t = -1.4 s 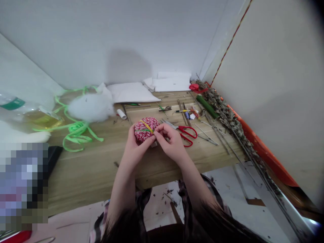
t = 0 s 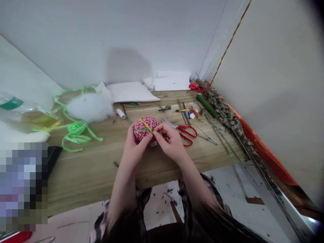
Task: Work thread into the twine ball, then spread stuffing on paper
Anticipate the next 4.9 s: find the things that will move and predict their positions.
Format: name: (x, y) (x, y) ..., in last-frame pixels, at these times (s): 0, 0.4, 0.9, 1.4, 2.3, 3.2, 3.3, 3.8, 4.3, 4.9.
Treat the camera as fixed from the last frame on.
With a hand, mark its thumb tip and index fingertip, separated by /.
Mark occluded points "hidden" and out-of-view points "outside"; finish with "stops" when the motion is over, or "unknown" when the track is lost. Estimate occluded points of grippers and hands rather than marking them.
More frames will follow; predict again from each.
red and white twine ball: (146, 129) (146, 129) (146, 129) (146, 129) (145, 129) (139, 127) (139, 127) (142, 129) stops
left hand: (151, 133)/(141, 123) (150, 132)/(141, 123) (147, 132)/(142, 123) (147, 132)/(142, 124) (148, 132)/(142, 123) (137, 126)/(137, 124) (137, 127)/(134, 122) (138, 131)/(133, 120) (149, 133)/(137, 123) (145, 133)/(135, 123)
right hand: (154, 134)/(154, 135) (153, 134)/(154, 136) (153, 134)/(154, 136) (154, 134)/(154, 135) (153, 134)/(154, 136) (151, 138)/(152, 139) stops

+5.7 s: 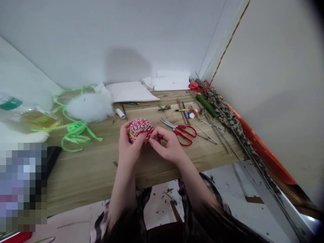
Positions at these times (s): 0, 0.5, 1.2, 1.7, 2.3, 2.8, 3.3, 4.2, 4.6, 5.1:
left hand: (146, 131)/(136, 122) (145, 132)/(136, 124) (141, 128)/(137, 125) (142, 126)/(134, 124) (136, 123)/(143, 125) (140, 123)/(145, 125) (141, 124)/(144, 126) (135, 121)/(147, 123) (141, 126)/(144, 123) (133, 122)/(139, 121)
right hand: (150, 141)/(153, 143) (149, 140)/(146, 133) (148, 140)/(153, 134) (151, 137)/(156, 135) (152, 134)/(153, 133) (152, 132)/(156, 135) (156, 129)/(158, 134) (152, 133)/(155, 138) stops

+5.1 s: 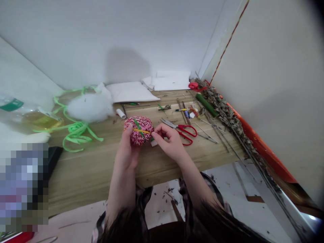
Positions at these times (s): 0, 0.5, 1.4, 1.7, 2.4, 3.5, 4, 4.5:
left hand: (134, 122)/(139, 121) (132, 124)/(141, 121) (150, 130)/(140, 123) (149, 130)/(140, 122) (145, 127)/(140, 124) (149, 128)/(139, 123) (150, 127)/(140, 123) (144, 125)/(139, 122)

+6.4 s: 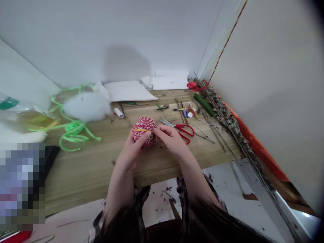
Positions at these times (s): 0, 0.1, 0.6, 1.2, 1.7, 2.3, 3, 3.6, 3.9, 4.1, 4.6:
left hand: (150, 131)/(147, 124) (150, 131)/(146, 124) (143, 126)/(145, 124) (139, 127)/(140, 123) (131, 124)/(139, 122) (129, 125)/(138, 123) (145, 127)/(140, 123) (150, 131)/(139, 123) (149, 131)/(137, 123) (148, 130)/(136, 123) (146, 129)/(139, 125)
right hand: (151, 129)/(160, 139) (151, 129)/(159, 139) (152, 129)/(160, 138) (155, 133)/(155, 139) (156, 134)/(156, 140) (156, 134)/(156, 140) (155, 134)/(157, 141) (154, 134)/(156, 143) (154, 135)/(156, 143) (153, 135)/(155, 143) (152, 139)/(155, 146)

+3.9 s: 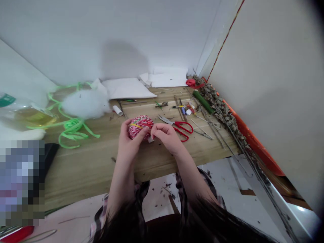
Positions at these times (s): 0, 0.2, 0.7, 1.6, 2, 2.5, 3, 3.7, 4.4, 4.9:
left hand: (147, 128)/(135, 120) (147, 127)/(135, 120) (145, 126)/(137, 122) (138, 121)/(137, 122) (135, 119)/(142, 121) (124, 117)/(141, 118) (124, 118)/(140, 118) (120, 121)/(134, 119) (132, 119)/(138, 120) (128, 118)/(140, 119)

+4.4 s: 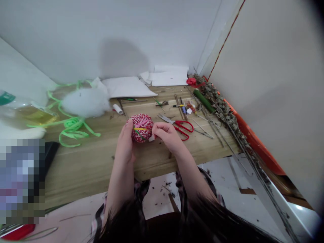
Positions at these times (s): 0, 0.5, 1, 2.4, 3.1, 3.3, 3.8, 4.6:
right hand: (153, 131)/(156, 139) (152, 130)/(155, 138) (151, 130)/(155, 139) (147, 126)/(155, 136) (148, 124)/(151, 135) (148, 124)/(150, 134) (148, 123)/(152, 134) (149, 126)/(152, 138)

